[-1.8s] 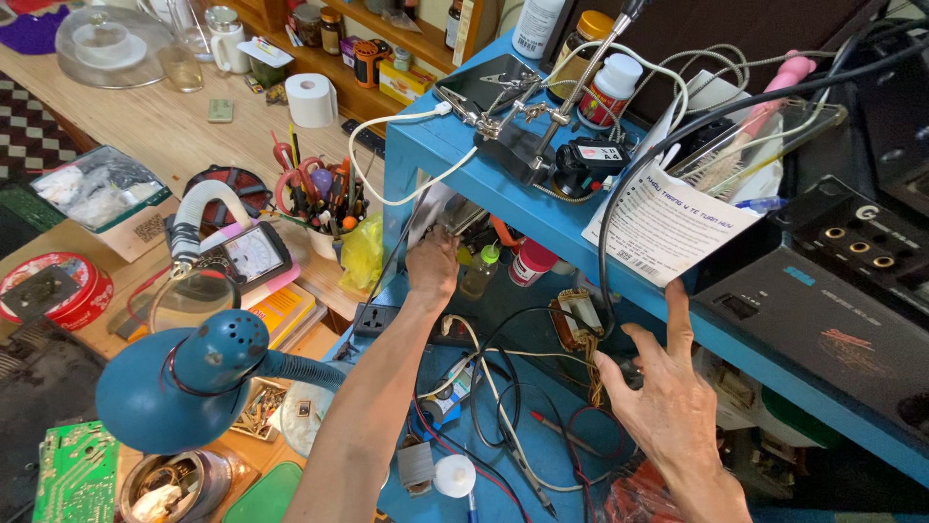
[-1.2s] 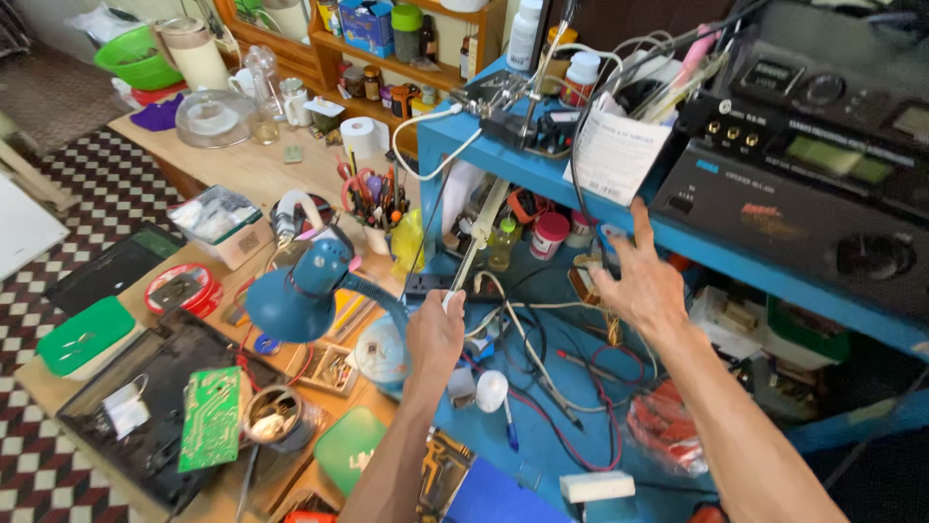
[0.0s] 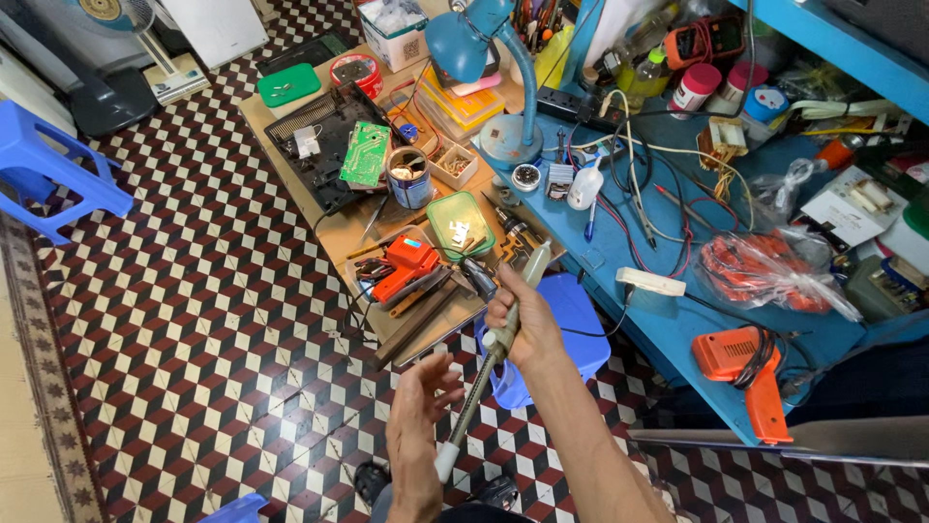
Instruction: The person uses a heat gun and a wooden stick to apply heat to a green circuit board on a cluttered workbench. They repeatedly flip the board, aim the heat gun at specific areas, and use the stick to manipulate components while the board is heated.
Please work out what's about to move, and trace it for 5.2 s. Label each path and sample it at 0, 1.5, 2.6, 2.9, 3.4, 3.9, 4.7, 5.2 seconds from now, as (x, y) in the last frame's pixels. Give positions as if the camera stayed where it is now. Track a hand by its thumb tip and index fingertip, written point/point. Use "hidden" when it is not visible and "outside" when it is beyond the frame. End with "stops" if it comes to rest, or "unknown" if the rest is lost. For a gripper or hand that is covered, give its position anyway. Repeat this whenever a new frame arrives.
long beige desoldering pump with white cap: (498, 349) (325, 341) (290, 265) (208, 235) (234, 234) (311, 197) (357, 125) (383, 142)
left hand: (404, 380)/(438, 359) (248, 319)/(309, 317) (251, 229)/(272, 221) (179, 188)/(196, 191) (215, 165)/(217, 172) (264, 193)/(302, 154) (354, 134)/(356, 145) (381, 147)/(379, 158)
right hand: (507, 267)/(504, 279) (352, 296)/(352, 320) (300, 283)/(301, 283) (198, 252)/(226, 250) (214, 228)/(229, 243) (268, 184)/(278, 175) (360, 194)/(406, 191) (358, 197)/(401, 186)

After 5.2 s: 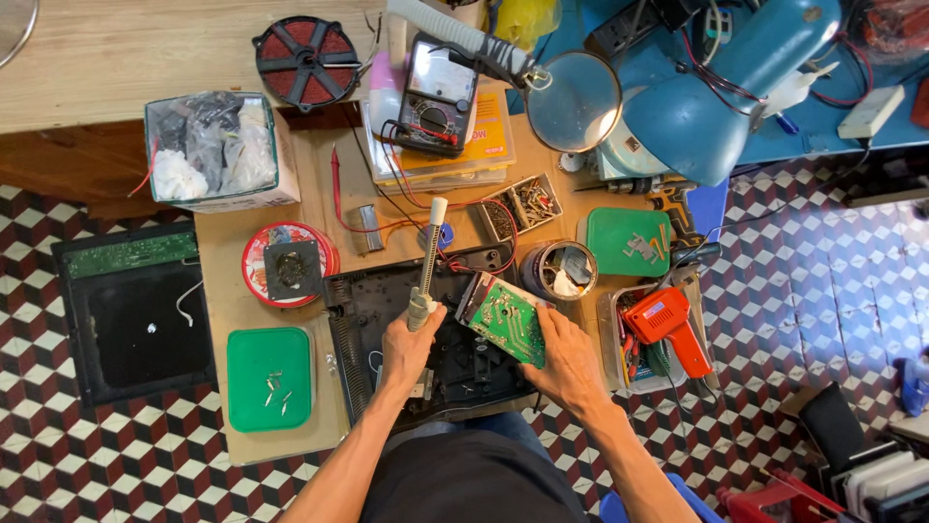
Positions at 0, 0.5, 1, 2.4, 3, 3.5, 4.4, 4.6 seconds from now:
long beige desoldering pump with white cap: (421, 302) (431, 304) (445, 286) (392, 290) (404, 287) (410, 286) (388, 291) (393, 292)
green circuit board: (512, 323) (557, 273) (558, 270) (563, 284) stops
orange soldering gun: (663, 320) (663, 320) (663, 320) (652, 321) (673, 351) (706, 345) (656, 329) (652, 326)
left hand: (442, 309)/(438, 317) (460, 311)/(454, 305) (466, 293)/(468, 286) (427, 281)/(414, 283) (415, 258)/(411, 266) (428, 270)/(420, 254) (398, 268)/(398, 270) (411, 270)/(401, 265)
right hand: (524, 366)/(542, 304) (560, 314)/(584, 256) (545, 313)/(572, 254) (666, 358)/(686, 323) (680, 380)/(703, 354) (656, 358)/(651, 344) (607, 343)/(606, 338) (604, 338)/(604, 337)

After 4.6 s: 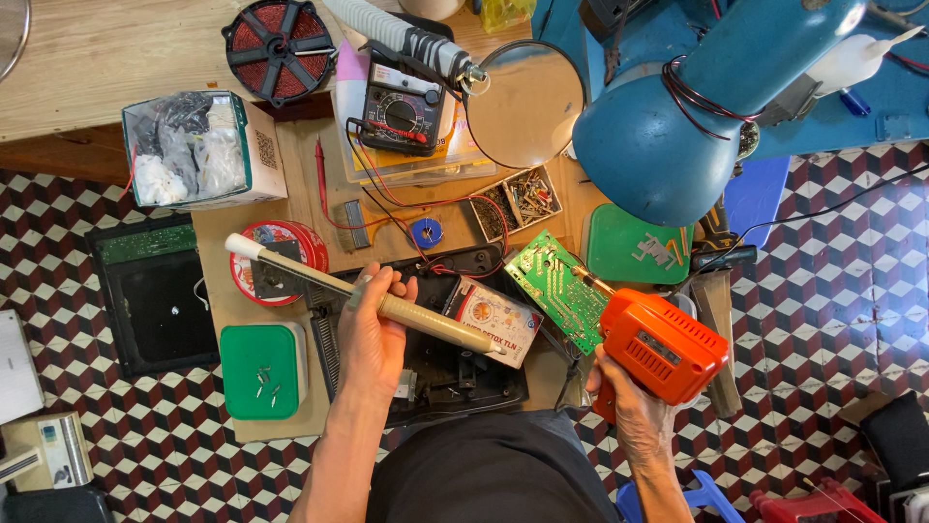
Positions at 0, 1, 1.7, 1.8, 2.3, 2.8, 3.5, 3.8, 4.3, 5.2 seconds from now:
long beige desoldering pump with white cap: (366, 296) (377, 249) (375, 236) (378, 233) (411, 225) (413, 229) (420, 223) (419, 224) stops
orange soldering gun: (660, 349) (666, 335) (656, 326) (652, 323) (635, 318) (633, 317) (627, 309) stops
left hand: (384, 274)/(378, 264) (379, 214)/(390, 224) (382, 203)/(388, 212) (401, 202)/(403, 210) (414, 195)/(429, 203) (434, 193)/(433, 206) (439, 189)/(437, 206) (437, 188)/(435, 207) stops
right hand: (603, 355)/(605, 351) (608, 339)/(609, 323) (600, 334)/(601, 324) (597, 335)/(597, 326) (583, 330)/(582, 329) (582, 330)/(581, 329) (578, 326)/(578, 325) stops

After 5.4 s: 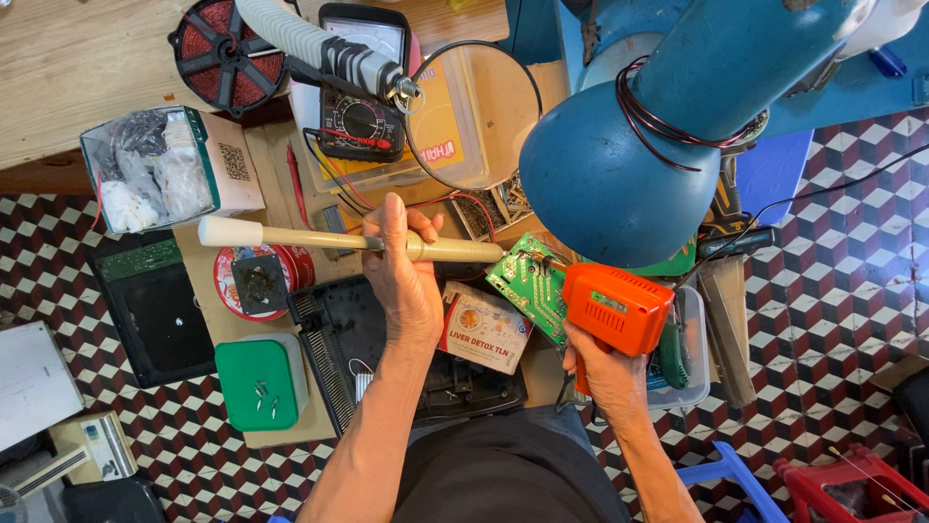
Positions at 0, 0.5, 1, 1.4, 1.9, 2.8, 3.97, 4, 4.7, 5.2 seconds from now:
long beige desoldering pump with white cap: (377, 244) (379, 244) (344, 252) (318, 269) (332, 311) hidden (346, 300) (352, 299) (360, 323) (381, 304)
green circuit board: (536, 286) (536, 286) (536, 286) (536, 286) (536, 286) (536, 286) (536, 286) (536, 286) (540, 259) (606, 309)
orange soldering gun: (615, 309) (615, 308) (671, 332) (815, 292) (792, 184) (720, 285) (679, 309) (683, 310) (701, 333) (701, 333)
left hand: (395, 206)/(398, 227) (396, 206)/(401, 223) (361, 216)/(370, 225) (302, 228)/(326, 240) (297, 270)/(330, 279) (437, 131)/(459, 153) (349, 259)/(366, 266) (350, 258)/(368, 264) (367, 294)/(382, 297) (391, 282)/(403, 284)
right hand: (568, 324)/(567, 326) (569, 323)/(568, 326) (613, 333)/(609, 325) (734, 285)/(717, 284) (721, 187)/(704, 202) (699, 292)/(727, 273) (684, 340)/(723, 322) (684, 338)/(722, 320) (539, 296)/(584, 221) (622, 314)/(599, 270)

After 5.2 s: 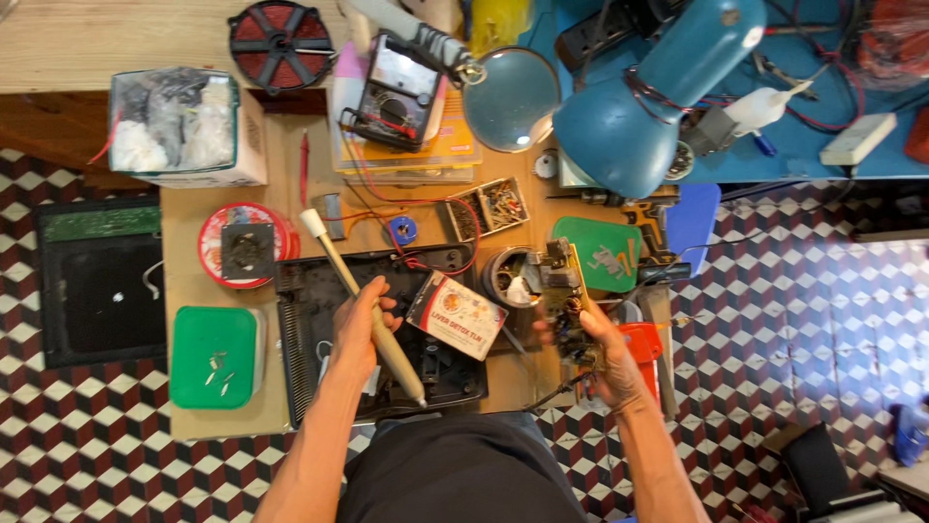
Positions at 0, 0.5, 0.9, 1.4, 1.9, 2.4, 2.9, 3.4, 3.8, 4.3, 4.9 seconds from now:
long beige desoldering pump with white cap: (363, 304) (356, 310) (354, 318) (397, 329) (405, 322) (418, 313) (393, 317) (296, 363) (328, 353) (364, 336) (384, 320)
green circuit board: (570, 305) (560, 311) (485, 301) (453, 304) (462, 303) (478, 300) (463, 308) (436, 308) (448, 298) (477, 297) (526, 305)
left hand: (378, 282)/(385, 290) (372, 290)/(380, 297) (373, 298)/(380, 307) (418, 307)/(409, 313) (433, 310)/(422, 319) (445, 303)/(425, 289) (412, 298)/(402, 295) (305, 335)/(311, 342) (341, 323)/(348, 324) (383, 314)/(386, 316) (405, 301)/(405, 303)
right hand: (581, 315)/(560, 290) (592, 306)/(544, 291) (489, 336)/(508, 288) (450, 348)/(479, 296) (453, 347)/(473, 280) (455, 339)/(493, 282) (458, 349)/(485, 285) (446, 344)/(462, 279) (446, 333)/(472, 274) (450, 328)/(489, 270) (505, 342)/(541, 276)

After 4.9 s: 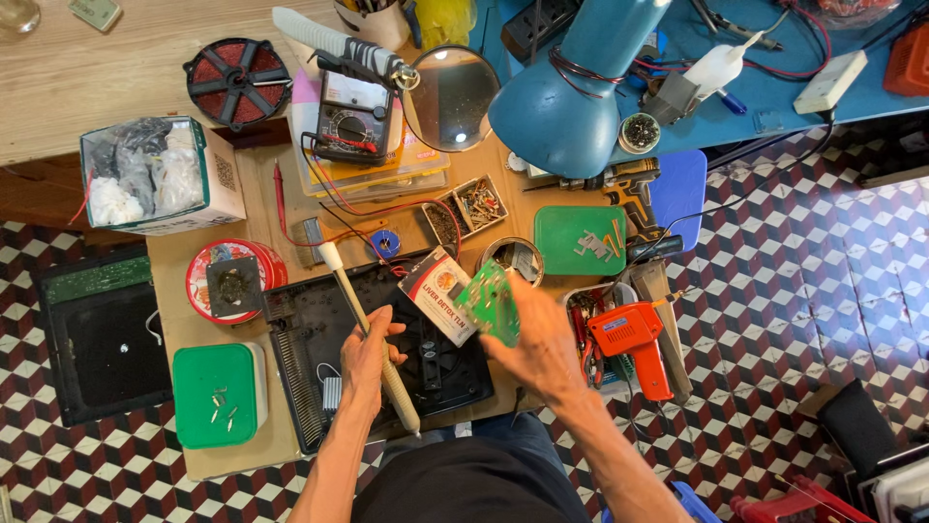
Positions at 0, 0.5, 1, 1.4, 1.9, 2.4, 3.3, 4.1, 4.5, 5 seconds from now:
long beige desoldering pump with white cap: (369, 334) (389, 331) (392, 328) (393, 326) (385, 331) (374, 324) (267, 270) (311, 233) (341, 210) (334, 208)
green circuit board: (493, 302) (497, 254) (517, 255) (514, 257) (481, 267) (489, 275) (502, 280) stops
orange soldering gun: (629, 333) (629, 333) (629, 333) (629, 333) (629, 333) (629, 333) (629, 338) (705, 362) (583, 313) (568, 328)
left hand: (386, 312)/(390, 314) (404, 311)/(409, 311) (409, 306)/(414, 309) (410, 305)/(415, 307) (402, 310)/(407, 310) (392, 302)/(397, 301) (254, 243)/(275, 241) (333, 205)/(332, 197) (356, 185)/(363, 195) (356, 181)/(358, 190)
right hand: (488, 341)/(513, 271) (496, 288)/(516, 220) (502, 284)/(536, 223) (498, 291)/(536, 228) (494, 311)/(491, 231) (485, 306)/(501, 244) (626, 364)/(672, 336) (665, 379)/(677, 355) (534, 333)/(537, 317) (527, 347)/(526, 339)

